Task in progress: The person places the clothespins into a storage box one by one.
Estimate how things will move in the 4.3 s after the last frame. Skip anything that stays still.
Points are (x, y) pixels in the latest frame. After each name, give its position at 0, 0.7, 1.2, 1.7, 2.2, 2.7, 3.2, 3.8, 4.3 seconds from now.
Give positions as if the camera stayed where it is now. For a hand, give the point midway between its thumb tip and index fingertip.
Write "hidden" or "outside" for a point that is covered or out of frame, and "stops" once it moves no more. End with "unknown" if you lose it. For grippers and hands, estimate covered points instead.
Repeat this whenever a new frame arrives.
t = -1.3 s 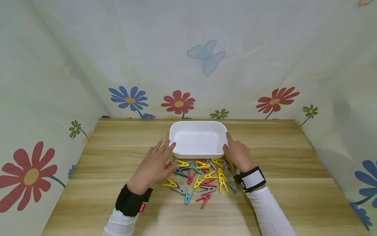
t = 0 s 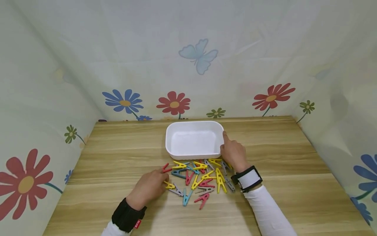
yellow clothespin: (170, 186) (170, 166) (182, 143) (191, 130) (192, 132) (195, 147) stops
left hand: (169, 182) (172, 167) (183, 145) (192, 132) (192, 134) (195, 129) (182, 137) (170, 157) (169, 167)

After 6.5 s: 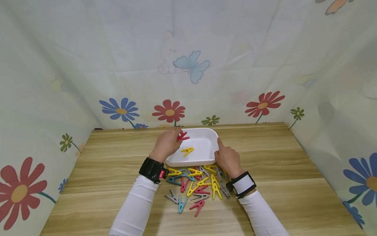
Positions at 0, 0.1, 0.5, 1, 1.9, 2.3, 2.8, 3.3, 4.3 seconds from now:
red clothespin: (183, 137) (183, 137) (175, 147) stops
gray clothespin: (173, 197) (173, 197) (173, 197) (173, 197) (173, 197) (173, 197) (174, 201) (174, 183) (187, 137)
left hand: (186, 138) (186, 138) (188, 136) (184, 134) (180, 176) (180, 192) (177, 198) (176, 181) (189, 138)

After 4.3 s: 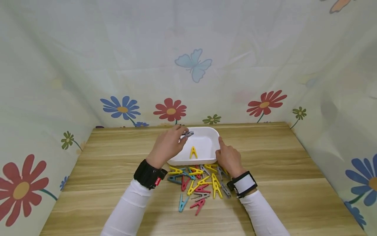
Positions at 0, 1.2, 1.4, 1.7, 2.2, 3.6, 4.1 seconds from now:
gray clothespin: (188, 134) (186, 147) stops
yellow clothespin: (176, 170) (176, 170) (176, 170) (176, 170) (176, 170) (175, 178) (175, 179)
left hand: (190, 136) (188, 135) (190, 134) (189, 132) (183, 144) (178, 183) (177, 180)

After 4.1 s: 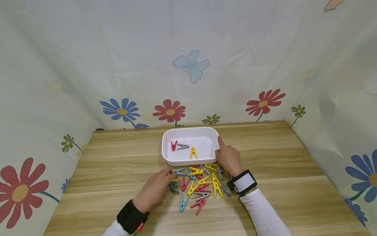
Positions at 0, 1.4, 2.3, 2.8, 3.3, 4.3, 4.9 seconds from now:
yellow clothespin: (175, 179) (186, 140) (199, 135) (199, 143) stops
left hand: (177, 180) (190, 142) (202, 134) (205, 136) (194, 136) (186, 174) (183, 184)

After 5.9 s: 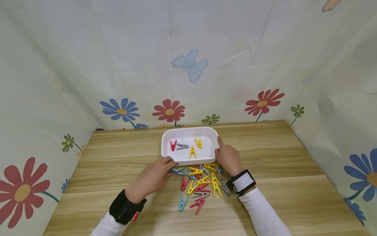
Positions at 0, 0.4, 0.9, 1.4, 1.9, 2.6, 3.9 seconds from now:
dark teal clothespin: (174, 170) (178, 153) (188, 138) (189, 133) (186, 136) (188, 148) (188, 148)
left hand: (179, 170) (184, 153) (194, 137) (195, 132) (190, 135) (193, 137) (192, 197)

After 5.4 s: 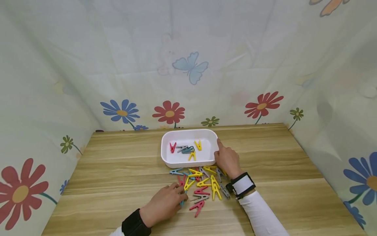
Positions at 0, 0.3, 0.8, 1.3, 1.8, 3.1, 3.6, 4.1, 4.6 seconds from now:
light blue clothespin: (182, 201) (183, 196) (185, 170) (188, 148) (187, 139) (181, 151) stops
left hand: (188, 201) (189, 195) (189, 171) (193, 151) (193, 143) (196, 143) (197, 153) (200, 174) (200, 194)

